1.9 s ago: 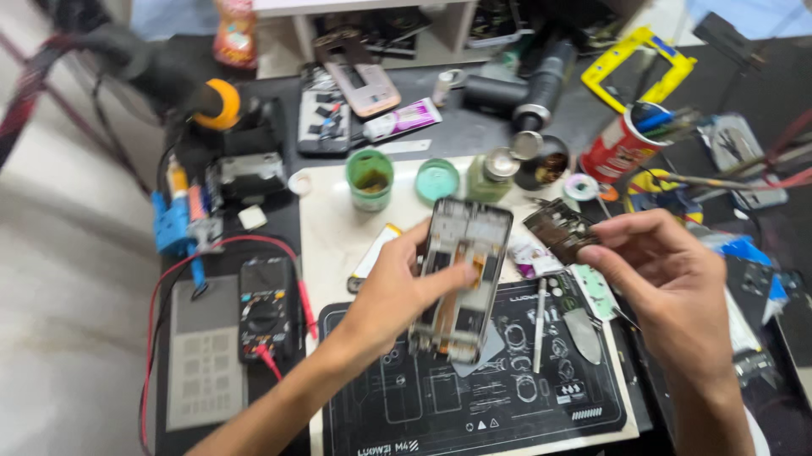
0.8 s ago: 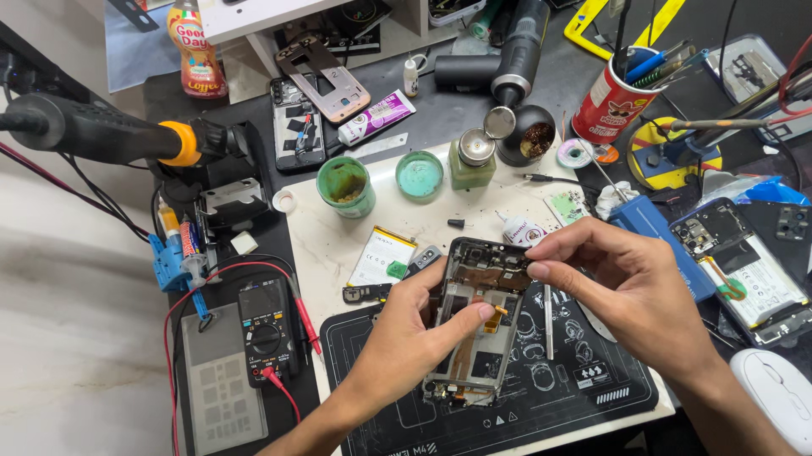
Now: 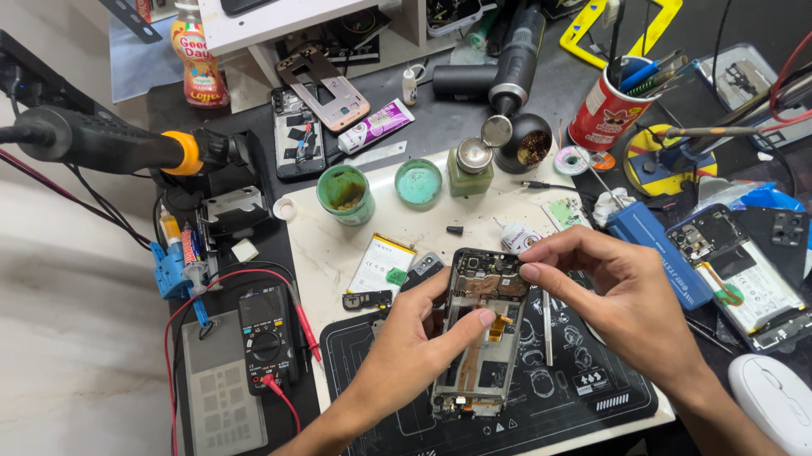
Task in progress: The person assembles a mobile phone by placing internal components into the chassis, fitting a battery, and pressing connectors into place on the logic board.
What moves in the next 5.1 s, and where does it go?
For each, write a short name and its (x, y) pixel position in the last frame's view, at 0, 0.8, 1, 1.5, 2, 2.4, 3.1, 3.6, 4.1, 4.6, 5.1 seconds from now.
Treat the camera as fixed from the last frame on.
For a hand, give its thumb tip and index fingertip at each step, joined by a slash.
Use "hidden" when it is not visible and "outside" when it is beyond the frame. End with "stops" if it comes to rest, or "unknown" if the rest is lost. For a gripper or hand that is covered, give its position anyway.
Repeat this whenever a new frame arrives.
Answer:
left hand: (491, 317)/(496, 288) (487, 313)/(498, 289) (483, 308)/(496, 288) (469, 287)/(497, 276) (466, 291)/(492, 283) (463, 288)/(488, 283) (463, 285)/(482, 287) (486, 319)/(489, 288) (483, 320)/(487, 292) (486, 312)/(495, 281) (486, 312)/(496, 285)
right hand: (534, 278)/(527, 262) (530, 273)/(527, 267) (531, 274)/(528, 265) (531, 273)/(528, 265) (518, 292)/(529, 261) (510, 312)/(523, 260) (517, 316)/(511, 273) (517, 326)/(520, 282) (516, 318)/(517, 277) (516, 319)/(510, 276) (516, 326)/(494, 281)

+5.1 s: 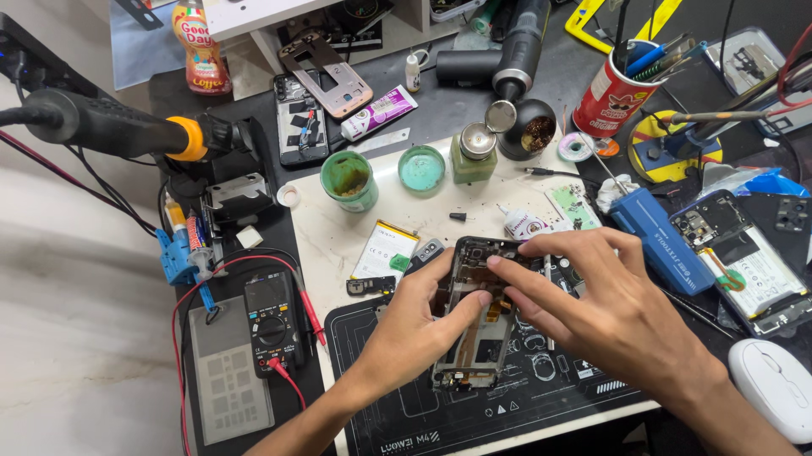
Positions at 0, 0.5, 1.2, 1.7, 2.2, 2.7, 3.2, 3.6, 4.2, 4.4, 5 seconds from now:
left hand: (487, 296)/(497, 270) (489, 301)/(499, 269) (482, 285)/(498, 264) (474, 277)/(493, 265) (462, 268)/(487, 277) (468, 273)/(496, 270) (472, 277)/(495, 270) (486, 295)/(500, 271) stops
right hand: (516, 310)/(494, 264) (522, 308)/(496, 262) (522, 308)/(497, 257) (517, 306)/(494, 255) (518, 307)/(518, 234) (526, 278)/(520, 276) (527, 281)/(515, 278) (525, 278)/(519, 280) (516, 283)/(510, 282) (519, 284)/(513, 281) (516, 281)/(507, 277)

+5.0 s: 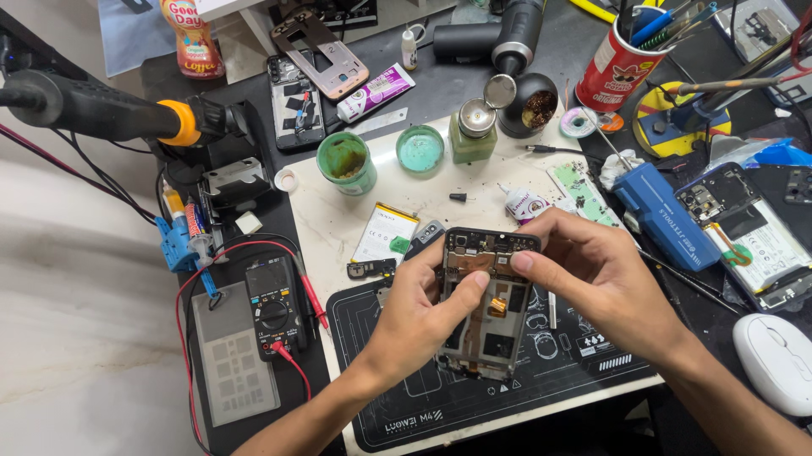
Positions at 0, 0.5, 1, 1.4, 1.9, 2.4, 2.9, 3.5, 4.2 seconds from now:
phone chassis: (487, 304) (453, 268) (426, 248) (417, 238) (350, 211) (367, 210) (417, 209) (483, 247) (498, 243)
logic board with copper shielding: (490, 255) (438, 208) (401, 190) (387, 179) (304, 162) (320, 164) (348, 179) (415, 233) (453, 296)
small green charging board: hidden hidden hidden hidden hidden (408, 290) (410, 285) (474, 245) (573, 184)
left hand: (484, 280)/(494, 253) (437, 235)/(450, 216) (404, 215)/(413, 194) (391, 207)/(398, 181) (311, 188)/(313, 162) (329, 191)/(336, 166) (358, 197)/(368, 177) (428, 234)/(445, 233) (475, 281)/(458, 249)
right hand: (520, 265)/(511, 260) (530, 262)/(492, 235) (502, 307)/(473, 266) (504, 284)/(474, 255) (450, 323)/(440, 285) (423, 319)/(428, 294) (422, 299)/(407, 273) (568, 209)/(555, 183) (585, 193)/(574, 173)

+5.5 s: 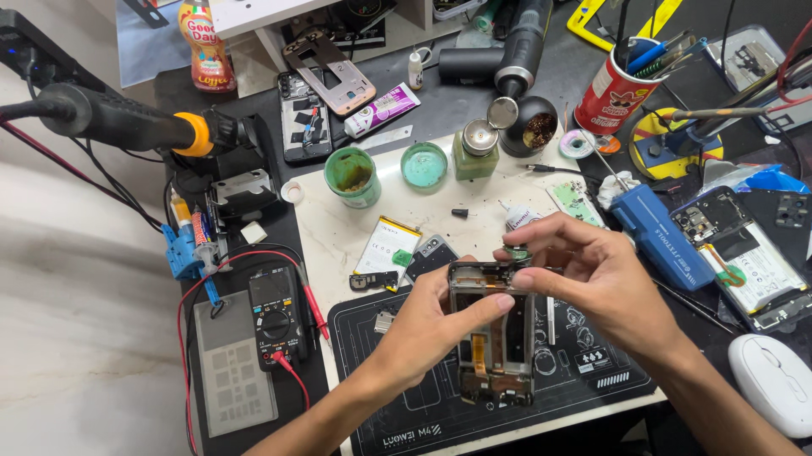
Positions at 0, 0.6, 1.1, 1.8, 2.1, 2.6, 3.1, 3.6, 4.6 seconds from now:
logic board with copper shielding: (496, 386) (479, 401) (478, 397) (477, 396) (475, 399) (475, 396) (473, 394) (476, 400) (475, 403)
small green charging board: (516, 255) (539, 256) (516, 265) (507, 272) (509, 274) (503, 272) (498, 272) (496, 271) (505, 274)
right hand: (522, 279)/(510, 245) (555, 267)/(543, 249) (534, 280)/(533, 243) (526, 289)/(521, 258) (529, 295)/(512, 259) (532, 296)/(515, 259) (527, 295)/(512, 259) (546, 292)/(513, 262) (521, 275)/(509, 285)

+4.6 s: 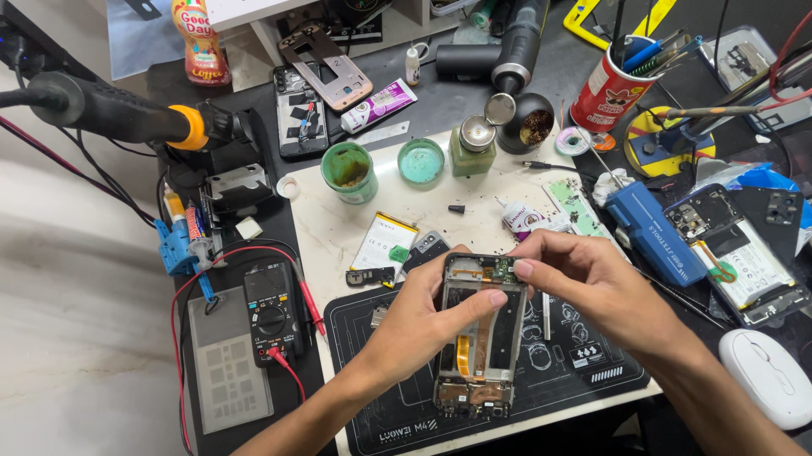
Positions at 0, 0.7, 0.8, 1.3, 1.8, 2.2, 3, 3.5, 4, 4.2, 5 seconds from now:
phone chassis: (481, 334) (478, 336) (478, 336) (480, 340) (478, 341) (480, 340) (468, 337) (473, 340) (468, 344) (468, 347) (470, 358)
logic board with copper shielding: (473, 398) (468, 397) (468, 397) (469, 401) (469, 405) (471, 403) (453, 391) (461, 392) (454, 398) (453, 404) (454, 415)
small green charging board: (504, 269) (507, 274) (508, 274) (509, 279) (504, 275) (501, 275) (496, 285) (504, 294) (500, 298) (500, 296) (508, 300)
left hand: (501, 297)/(499, 283) (498, 302)/(496, 287) (500, 302)/(494, 291) (503, 305)/(493, 300) (502, 304)/(497, 289) (502, 302)/(499, 284) (493, 297)/(473, 311) (497, 312)/(481, 320) (495, 317)/(479, 323) stops
right hand: (519, 269)/(508, 279) (532, 283)/(514, 280) (529, 284)/(514, 282) (527, 284)/(518, 286) (519, 274)/(513, 287) (516, 275)/(510, 282) (513, 291)/(508, 297) (525, 306)/(519, 304) (516, 306)/(510, 306) (517, 305)/(511, 308) (528, 315)/(509, 295)

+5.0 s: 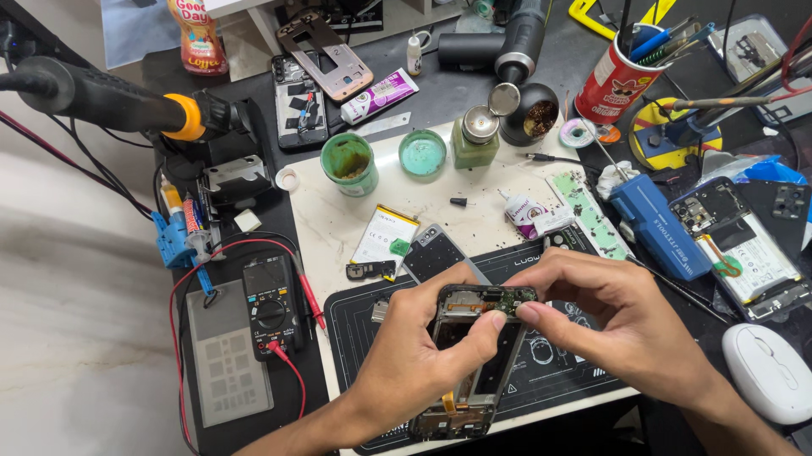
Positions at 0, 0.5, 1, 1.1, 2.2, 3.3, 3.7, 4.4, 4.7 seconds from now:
phone chassis: (471, 361) (474, 362) (475, 364) (474, 364) (482, 333) (471, 355) (468, 364) (468, 362) (464, 347)
logic board with copper shielding: (454, 421) (460, 421) (460, 425) (463, 431) (482, 381) (466, 417) (461, 429) (458, 421) hidden
small green charging board: (510, 300) (514, 301) (513, 302) (512, 298) (505, 280) (500, 284) (502, 294) (508, 303) (507, 306)
left hand: (499, 323)/(482, 325) (503, 324)/(488, 329) (503, 325)/(491, 328) (500, 319)/(486, 325) (495, 303)/(486, 304) (494, 304)/(481, 313) (489, 315)/(476, 323) (498, 330)/(492, 321) (497, 341)/(480, 335)
right hand: (531, 317)/(511, 295) (528, 329)/(516, 303) (526, 321)/(516, 295) (529, 318)/(513, 290) (521, 308)/(530, 286) (517, 314)/(520, 291) (526, 325)/(522, 279) (525, 326)/(525, 290) (518, 326)/(525, 285)

